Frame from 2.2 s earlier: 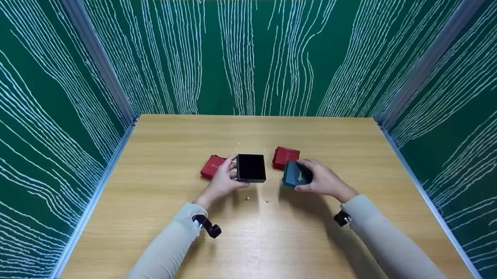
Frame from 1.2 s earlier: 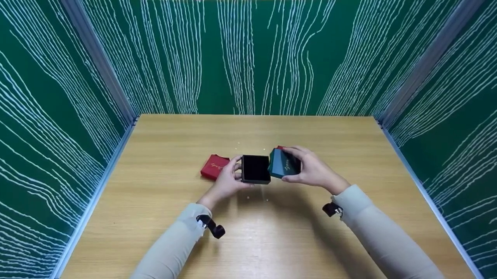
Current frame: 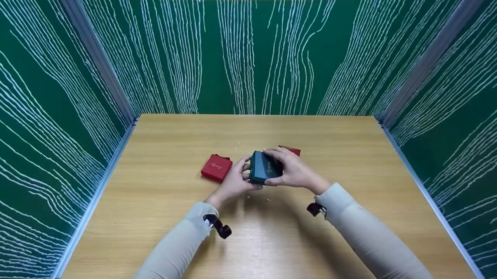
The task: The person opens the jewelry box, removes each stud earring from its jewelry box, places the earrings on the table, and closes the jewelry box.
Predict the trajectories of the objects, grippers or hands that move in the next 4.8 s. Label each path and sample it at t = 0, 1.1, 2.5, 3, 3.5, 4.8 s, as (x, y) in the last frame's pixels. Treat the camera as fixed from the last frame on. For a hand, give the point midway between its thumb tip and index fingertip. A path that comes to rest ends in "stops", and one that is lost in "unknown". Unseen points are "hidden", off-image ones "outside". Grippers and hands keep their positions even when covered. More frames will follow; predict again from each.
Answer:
dark green jewelry box base: (259, 175) (261, 176) (262, 177) (263, 176) (268, 173) (293, 169)
dark green jewelry box lid: (266, 167) (265, 170) (262, 174) (263, 173) (268, 169) (293, 166)
left hand: (268, 168) (269, 169) (266, 164) (266, 161) (265, 164) (292, 170)
right hand: (274, 166) (272, 170) (279, 167) (281, 168) (287, 165) (313, 164)

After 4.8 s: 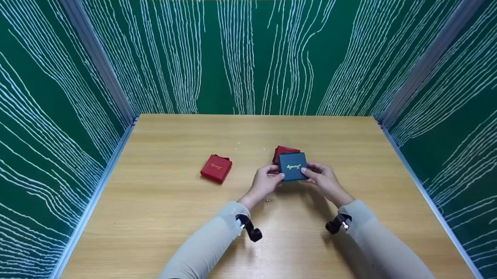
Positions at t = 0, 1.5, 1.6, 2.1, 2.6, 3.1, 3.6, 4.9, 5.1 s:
dark green jewelry box base: (293, 170) (319, 178) (319, 179) (320, 182) (320, 182) (321, 183) (321, 183) hidden hidden
dark green jewelry box lid: (293, 167) (317, 173) (318, 174) (319, 177) (320, 178) (315, 176) stops
left hand: (292, 170) (319, 180) (320, 181) (322, 183) (321, 182) (313, 176) (301, 168) (282, 152) (282, 153)
right hand: (313, 164) (339, 172) (339, 173) (340, 176) (340, 174) (341, 163) (332, 156) (309, 140) (308, 142)

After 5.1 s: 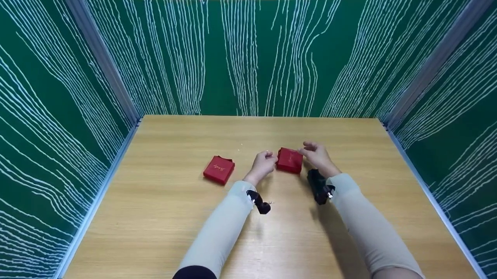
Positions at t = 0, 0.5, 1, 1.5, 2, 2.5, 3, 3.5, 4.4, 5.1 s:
red jewelry box base: (290, 164) (290, 163) (289, 163) (287, 159) (287, 156) (282, 159) (279, 165) (274, 171) (269, 175) (269, 169)
red jewelry box lid: (290, 160) (290, 160) (289, 160) (287, 156) (287, 153) (282, 155) (279, 162) (274, 168) (269, 172) (269, 166)
left hand: (285, 154) (287, 159) (291, 162) (288, 158) (286, 155) (283, 158) (279, 164) (274, 165) (270, 162) (268, 156)
right hand: (312, 144) (312, 148) (309, 153) (307, 149) (307, 146) (303, 147) (300, 154) (293, 162) (286, 165) (290, 160)

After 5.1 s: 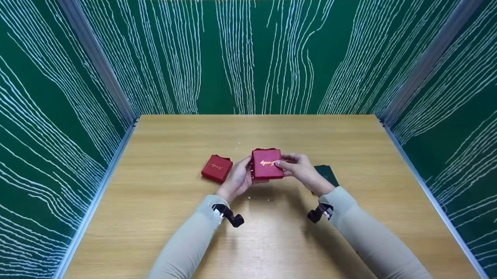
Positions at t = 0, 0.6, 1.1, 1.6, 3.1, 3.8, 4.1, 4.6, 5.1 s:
red jewelry box lid: (267, 164) (267, 165) (264, 163) (262, 164) (266, 165) (267, 166) (267, 166) (269, 161) (275, 156)
left hand: (266, 154) (267, 156) (267, 154) (266, 154) (263, 162) (270, 167) (271, 167) (269, 169) (265, 166)
right hand: (287, 157) (280, 160) (276, 162) (273, 163) (275, 164) (276, 165) (276, 166) (278, 160) (285, 155)

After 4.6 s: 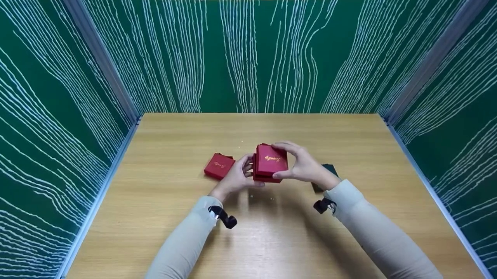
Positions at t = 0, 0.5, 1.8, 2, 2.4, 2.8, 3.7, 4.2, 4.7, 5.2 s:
red jewelry box base: (266, 174) (261, 166) (253, 162) (253, 162) (252, 163) (253, 163) (255, 162) (256, 161) (261, 163) (264, 163)
red jewelry box lid: (272, 160) (278, 155) (293, 166) (293, 170) (292, 177) (290, 179) stops
left hand: (272, 168) (268, 165) (258, 162) (258, 161) (257, 162) (258, 163) (260, 162) (260, 162) (264, 163) (268, 164)
right hand: (281, 159) (288, 154) (302, 163) (302, 167) (301, 175) (299, 178) (299, 176) (297, 163) (293, 158) (284, 157)

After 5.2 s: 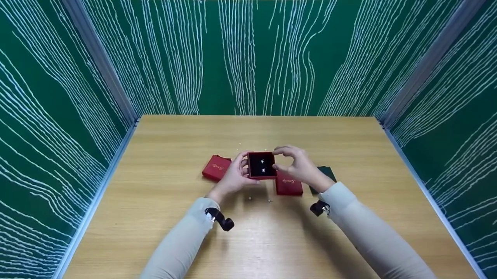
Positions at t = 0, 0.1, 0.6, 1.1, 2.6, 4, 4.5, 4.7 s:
red jewelry box base: (262, 165) (262, 165) (264, 165) (265, 166) (255, 164) (249, 162) stops
small stud earring: (262, 161) (262, 161) (262, 161) (263, 161) (267, 164) (267, 185) stops
left hand: (266, 166) (266, 166) (269, 165) (270, 165) (260, 164) (254, 163) stops
right hand: (282, 159) (281, 158) (277, 160) (275, 159) (279, 163) (278, 183) stops

